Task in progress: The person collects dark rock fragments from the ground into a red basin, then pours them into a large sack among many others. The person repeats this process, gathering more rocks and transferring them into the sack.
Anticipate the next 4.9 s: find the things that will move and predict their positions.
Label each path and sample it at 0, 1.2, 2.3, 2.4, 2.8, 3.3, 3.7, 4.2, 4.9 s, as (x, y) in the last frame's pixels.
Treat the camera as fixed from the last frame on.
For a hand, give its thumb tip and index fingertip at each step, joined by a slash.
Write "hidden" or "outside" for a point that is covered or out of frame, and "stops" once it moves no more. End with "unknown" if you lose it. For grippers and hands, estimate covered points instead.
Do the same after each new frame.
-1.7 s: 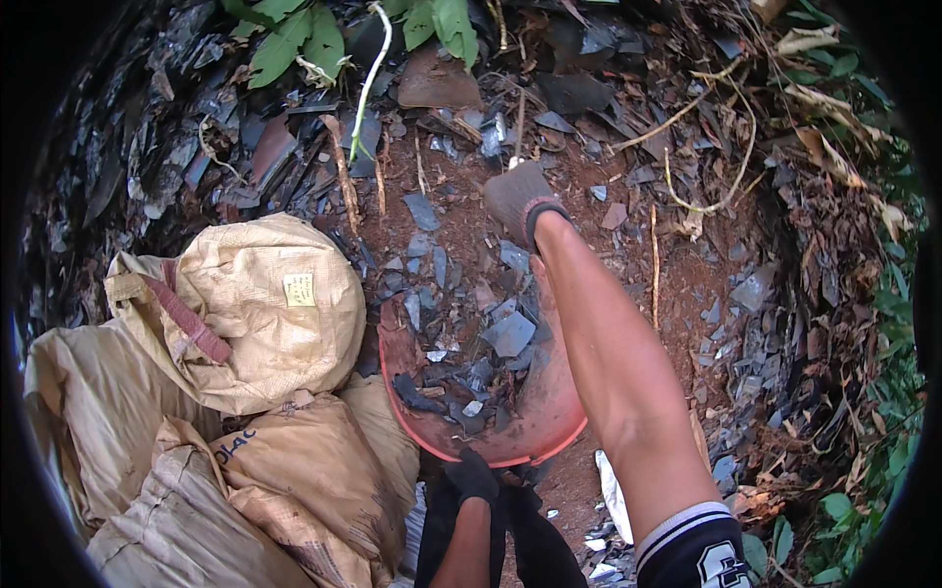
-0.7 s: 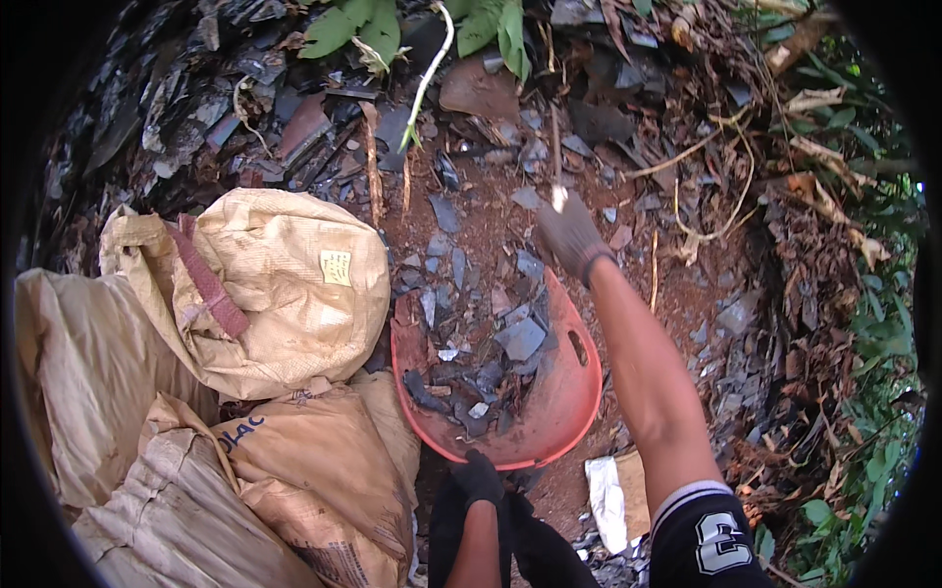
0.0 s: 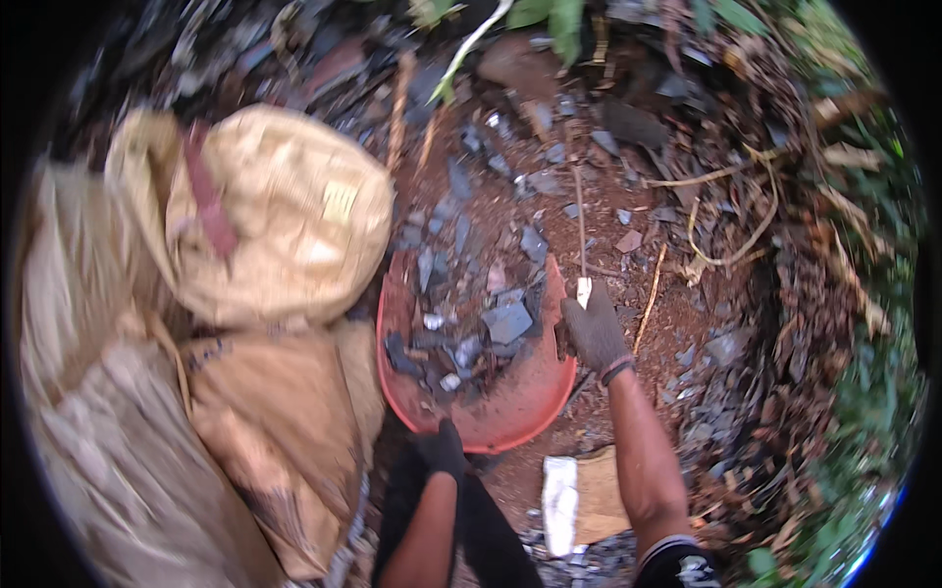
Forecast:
metal hook tool with pale handle: (581, 238) (556, 372) outside outside outside outside outside outside outside
U-shaped metal prong piece: hidden (467, 263) outside outside outside outside outside hidden hidden
left hand: (445, 418)/(422, 419) (453, 270)/(471, 272) outside outside outside outside outside unknown
right hand: (570, 302)/(575, 300) (564, 437)/(575, 426) outside outside outside outside outside outside outside

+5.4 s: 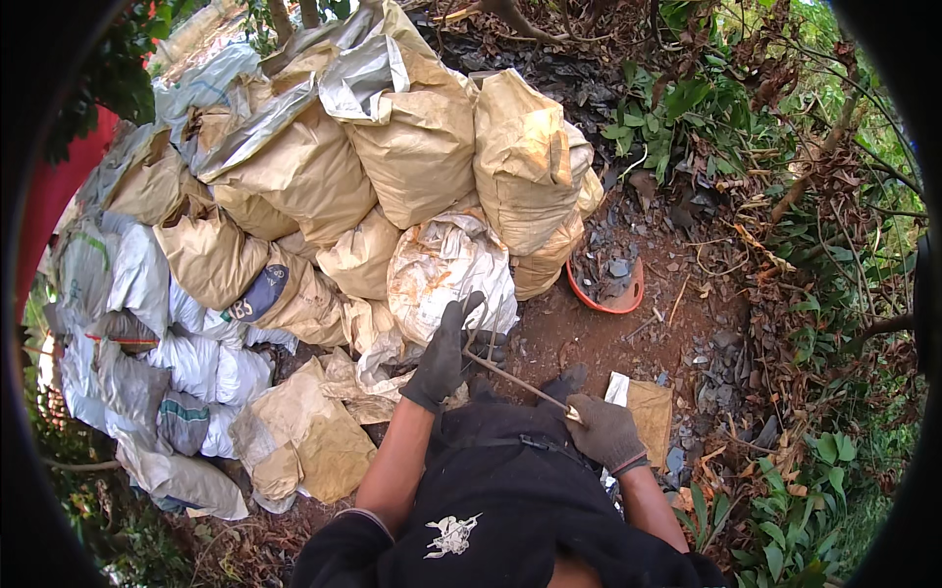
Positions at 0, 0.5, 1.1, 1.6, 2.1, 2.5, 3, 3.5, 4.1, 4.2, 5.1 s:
metal hook tool with pale handle: (523, 384) (528, 377) (512, 369) (484, 376) (480, 363) (488, 362) (496, 365) (509, 355) (510, 355) (504, 355) (496, 368)
U-shaped metal prong piece: (483, 329) (489, 324) (449, 317) (403, 342) (411, 331) (424, 324) (442, 314) (452, 303) (469, 296) (468, 299) (474, 313)
left hand: (450, 301)/(481, 300) (438, 299)/(487, 293) (416, 304)/(467, 300) (375, 330)/(402, 311) (379, 327)/(398, 311) (384, 322)/(392, 302) (414, 314)/(410, 286) (435, 309)/(446, 296) (448, 305)/(464, 295) (449, 307)/(463, 295) (460, 308)/(471, 291)
right hand: (570, 417)/(576, 410) (565, 413)/(571, 400) (547, 409)/(555, 396) (528, 401)/(532, 381) (517, 388)/(524, 370) (523, 389)/(528, 370) (526, 395)/(536, 382) (538, 395)/(546, 380) (539, 394)/(547, 379) (537, 394)/(546, 381) (528, 402)/(540, 389)

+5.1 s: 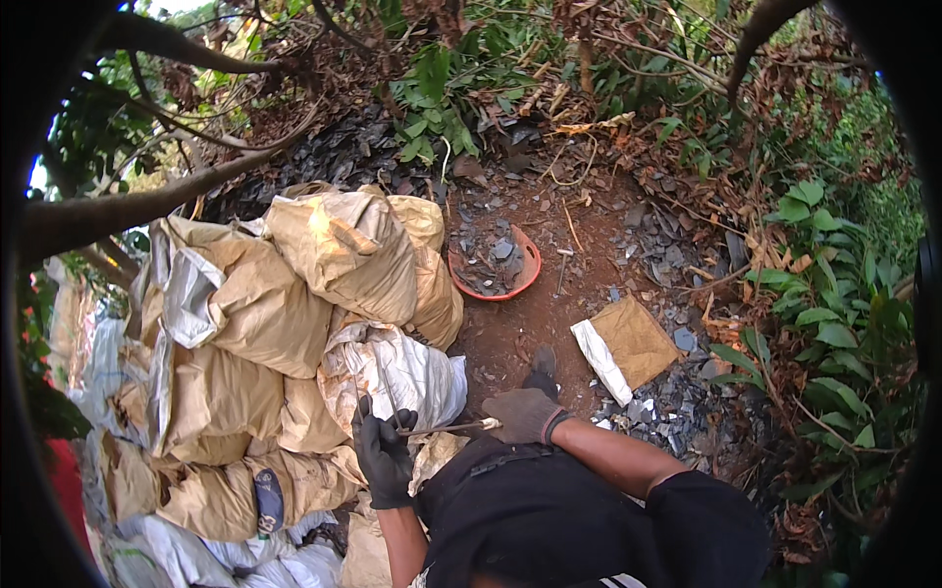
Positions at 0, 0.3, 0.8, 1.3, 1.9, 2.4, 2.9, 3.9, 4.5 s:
metal hook tool with pale handle: (447, 428) (450, 422) (461, 413) (452, 417) (450, 419) (457, 409) (451, 419) (476, 416) (475, 401)
U-shaped metal prong piece: (383, 412) (395, 393) (398, 381) (379, 404) (378, 416) (376, 406) (387, 415) (423, 398) (480, 369)
left hand: (368, 417)/(368, 397) (383, 401)/(383, 381) (378, 390)/(383, 371) (359, 406)/(368, 394) (350, 432)/(364, 409) (365, 423)/(374, 414) (361, 426)/(376, 423) (422, 397)/(388, 383) (483, 381)/(467, 365)
right hand: (493, 432)/(496, 413) (494, 430)/(500, 408) (501, 417)/(508, 396) (498, 419)/(504, 398) (491, 425)/(494, 407) (497, 420)/(502, 407) (496, 425)/(496, 410) (526, 425)/(532, 406) (588, 414)/(597, 407)

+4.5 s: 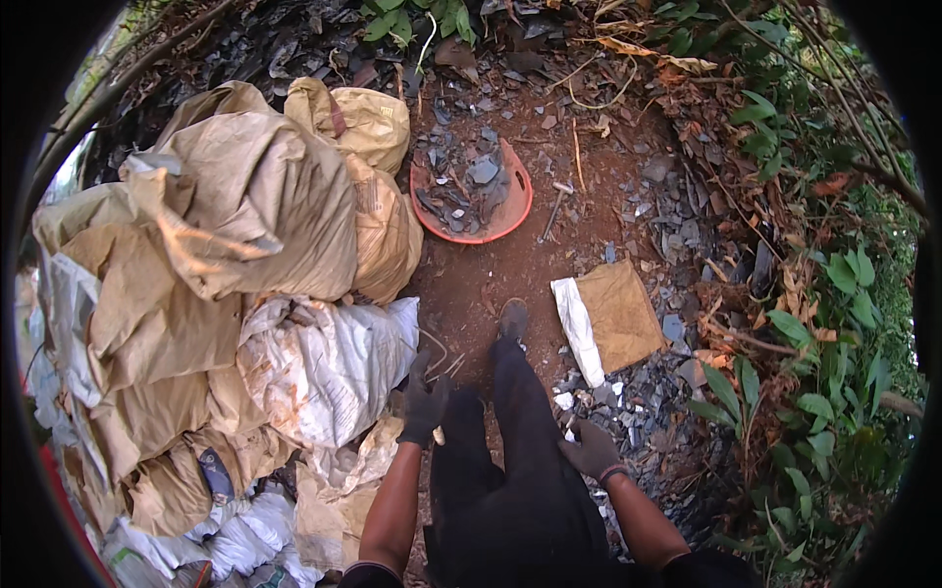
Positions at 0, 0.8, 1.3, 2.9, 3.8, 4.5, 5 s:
red plastic basin: (471, 188) (471, 188) (473, 200) (486, 213) (492, 225) stops
metal hook tool with pale handle: (430, 390) (442, 336) (442, 336) (442, 336) (442, 336) (442, 336) hidden
U-shaped metal prong piece: (439, 367) (424, 286) (424, 286) hidden hidden hidden hidden
empty tan sack with white rim: (608, 320) (605, 310) (609, 314) (516, 128) (518, 145) (557, 169) (555, 175)
heap of dark rock fragments: (462, 175) (462, 175) (468, 186) (492, 198) (501, 209) stops
left hand: (441, 380)/(422, 354) (439, 300)/(415, 295) (469, 259)/(459, 256) (447, 262)/(434, 264) (450, 263)/(444, 270) (447, 263)/(437, 264) (496, 149)/(503, 122)
right hand: (562, 442)/(573, 431) (576, 356)/(602, 340) (604, 351)/(610, 348) (537, 146)/(541, 144) (565, 190)/(564, 171) (563, 240)/(570, 239) (542, 239)/(562, 250)

